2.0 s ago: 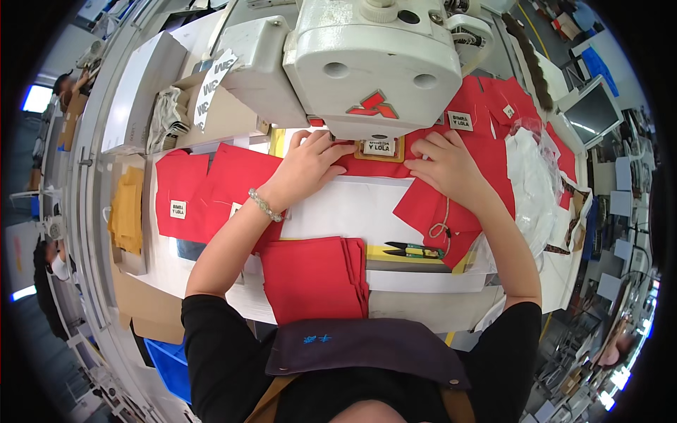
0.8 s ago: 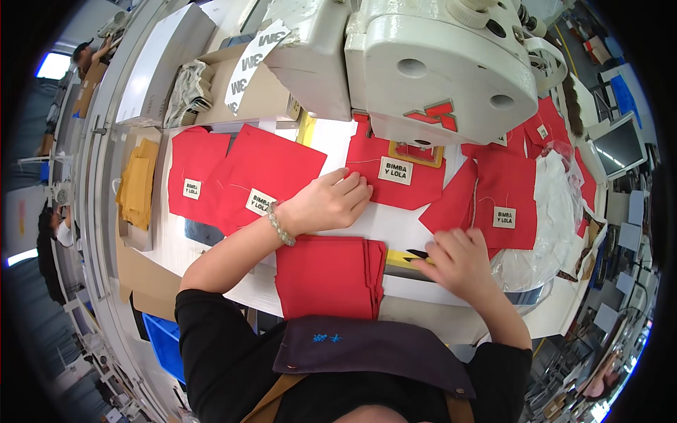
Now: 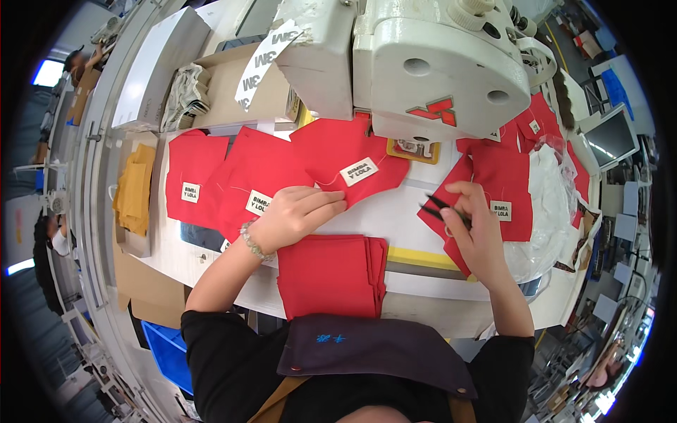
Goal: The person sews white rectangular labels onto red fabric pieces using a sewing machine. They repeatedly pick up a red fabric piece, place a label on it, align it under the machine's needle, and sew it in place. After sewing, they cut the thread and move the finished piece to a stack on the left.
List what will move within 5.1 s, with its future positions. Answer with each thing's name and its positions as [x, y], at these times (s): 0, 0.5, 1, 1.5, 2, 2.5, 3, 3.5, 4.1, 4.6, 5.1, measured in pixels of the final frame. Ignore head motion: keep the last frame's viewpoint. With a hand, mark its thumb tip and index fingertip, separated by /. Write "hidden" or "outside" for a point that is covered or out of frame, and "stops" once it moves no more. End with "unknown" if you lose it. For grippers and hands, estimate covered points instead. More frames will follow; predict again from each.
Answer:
red fabric piece with sewn label: [349, 161] [314, 179] [279, 177] stops
green and black thread snips: [449, 214] [384, 162] [421, 237] [424, 253] [427, 253] stops
small translucent film piece: hidden hidden hidden [385, 202] [392, 225] [404, 191] [409, 170] [408, 148] hidden hidden [411, 147]
left hand: [326, 213]/[340, 202] [284, 239]/[296, 225] [225, 197]/[231, 183] [369, 209]/[372, 196] [382, 228]/[395, 204] [387, 200]/[397, 189] [391, 207]/[412, 174] [408, 211]/[407, 156] [439, 204]/[424, 155] [446, 202]/[424, 152] [375, 193]/[379, 149]
right hand: [442, 212]/[449, 196] [388, 171]/[384, 156] [414, 241]/[417, 221] [417, 257]/[428, 239] [402, 236]/[421, 196] [418, 196]/[414, 189] [431, 190]/[426, 176] [429, 182]/[429, 162] [435, 181]/[433, 165] stops

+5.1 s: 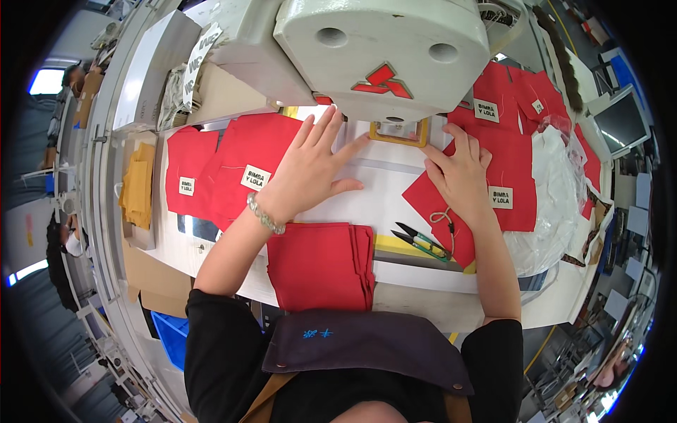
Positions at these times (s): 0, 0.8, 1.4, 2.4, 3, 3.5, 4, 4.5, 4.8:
red fabric piece: [315, 266] [315, 266] [315, 266] [307, 275] [315, 274] [471, 183] [455, 167] [398, 145] [396, 141]
left hand: [363, 180]/[364, 134] [376, 164]/[355, 120] [414, 201]/[410, 153] [328, 239]/[330, 231] [323, 238]/[333, 231] [431, 225]/[456, 205] [404, 193]/[417, 182] [356, 158]/[367, 146] [354, 159]/[355, 137]
right hand: [430, 164]/[425, 149] [434, 162]/[427, 146] [434, 162]/[427, 146] [446, 153]/[439, 137] [394, 270]/[384, 248] [481, 217]/[496, 176] [478, 191]/[486, 145] [443, 171]/[448, 132] [435, 170]/[431, 153]

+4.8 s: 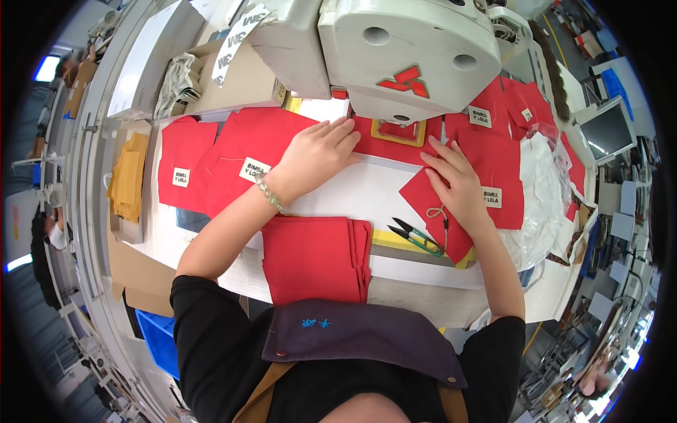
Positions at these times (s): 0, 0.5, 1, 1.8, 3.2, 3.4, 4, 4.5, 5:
left hand: [353, 157]/[355, 136] [347, 163]/[346, 145] [347, 163]/[347, 148] unknown
right hand: [429, 171]/[426, 154] [430, 170]/[427, 154] [433, 178]/[432, 158] [444, 180]/[455, 182] [449, 185]/[438, 166] [449, 184]/[439, 165] [449, 184]/[439, 169] [448, 184]/[439, 169] [433, 189]/[429, 172]

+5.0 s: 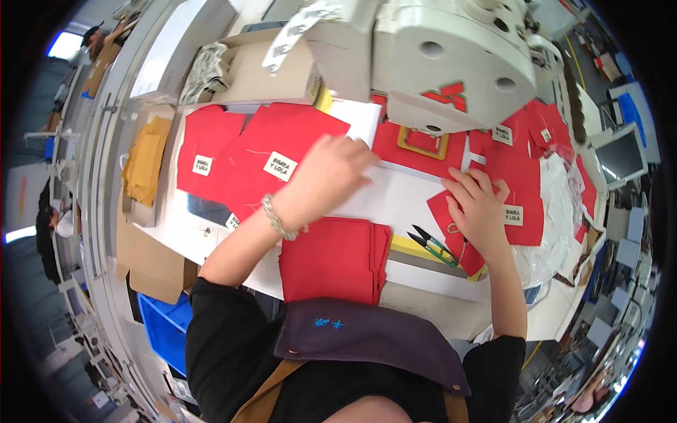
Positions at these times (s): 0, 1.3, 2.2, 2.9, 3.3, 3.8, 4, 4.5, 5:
white BIMBA Y LOLA label: hidden [368, 187] [387, 184] [423, 145] [416, 141] [419, 138] [423, 139] [421, 139] [420, 133]
white BIMBA Y LOLA label: hidden [381, 209] [397, 201] stops
left hand: [358, 179]/[370, 161] [344, 218]/[362, 208] [373, 189]/[383, 183] [398, 162]/[409, 153] [398, 166]/[410, 149] [403, 182]/[415, 149] [398, 178]/[412, 143] [388, 160]/[406, 141] [377, 156]/[389, 126]
right hand: [451, 200]/[448, 183] [439, 214]/[434, 201] [401, 203]/[396, 193] [430, 158]/[427, 149] [428, 153]/[425, 143] [428, 154]/[426, 142] [432, 165]/[431, 149] [432, 164]/[432, 150] [432, 158]/[430, 141]

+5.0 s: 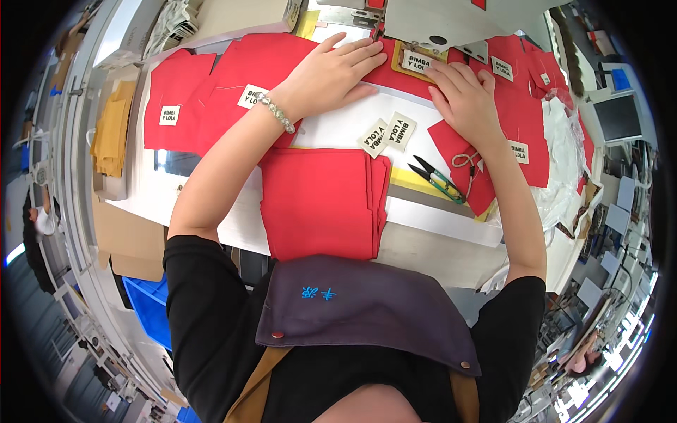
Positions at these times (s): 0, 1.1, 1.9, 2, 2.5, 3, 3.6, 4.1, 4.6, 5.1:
white BIMBA Y LOLA label: [418, 63] [413, 63] [413, 68] [413, 68] [411, 71] [411, 72] [404, 66] [410, 66] [416, 66] [407, 70]
left hand: [371, 86]/[384, 55] [376, 94]/[386, 59] [373, 99]/[382, 64] [375, 99]/[380, 65] [373, 99]/[379, 65] [372, 100]/[379, 66] [366, 88]/[373, 59] [367, 84]/[373, 58] [367, 89]/[371, 61] [365, 95]/[371, 62]
right hand: [432, 90]/[430, 71] [428, 98]/[419, 71] [432, 100]/[411, 72] [430, 99]/[409, 72] [437, 102]/[414, 79] [434, 98]/[413, 81] [431, 88]/[410, 67] [431, 88]/[411, 63] [445, 103]/[431, 84] [439, 109]/[431, 97]

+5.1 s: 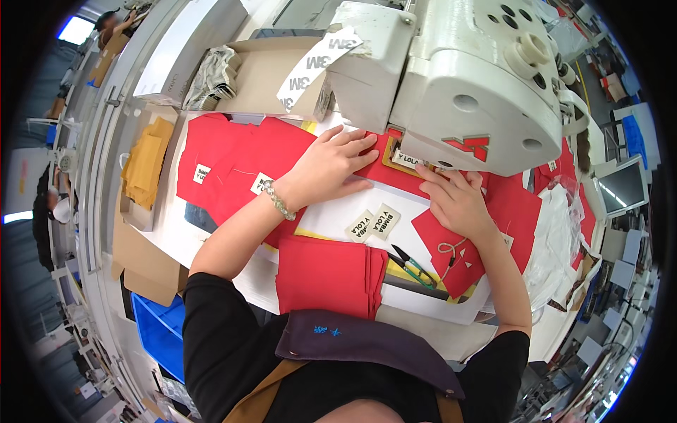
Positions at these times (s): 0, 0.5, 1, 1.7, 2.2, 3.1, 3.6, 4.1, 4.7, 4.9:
red fabric piece: [396, 171] [396, 171] [396, 171] [396, 171] [396, 171] [396, 171] [396, 171] [396, 171] [421, 172] [408, 184]
white BIMBA Y LOLA label: [408, 160] [407, 160] hidden hidden [420, 168] hidden hidden [420, 162] [421, 162] [406, 182]
left hand: [366, 184]/[374, 153] [378, 175]/[392, 160] [393, 175]/[406, 170] [394, 172]/[406, 166] [387, 168]/[402, 164] [373, 152]/[380, 146] [378, 156]/[391, 149] [368, 175]/[383, 169] [379, 185]/[389, 176] [367, 204]/[377, 197]
right hand: [434, 198]/[427, 188] [435, 197]/[428, 189] [436, 196]/[430, 188] [435, 190]/[433, 188] [429, 194]/[423, 185] [430, 182]/[426, 174] [436, 181]/[436, 173] [448, 201]/[447, 194] [451, 195]/[451, 193] [441, 221]/[439, 218]

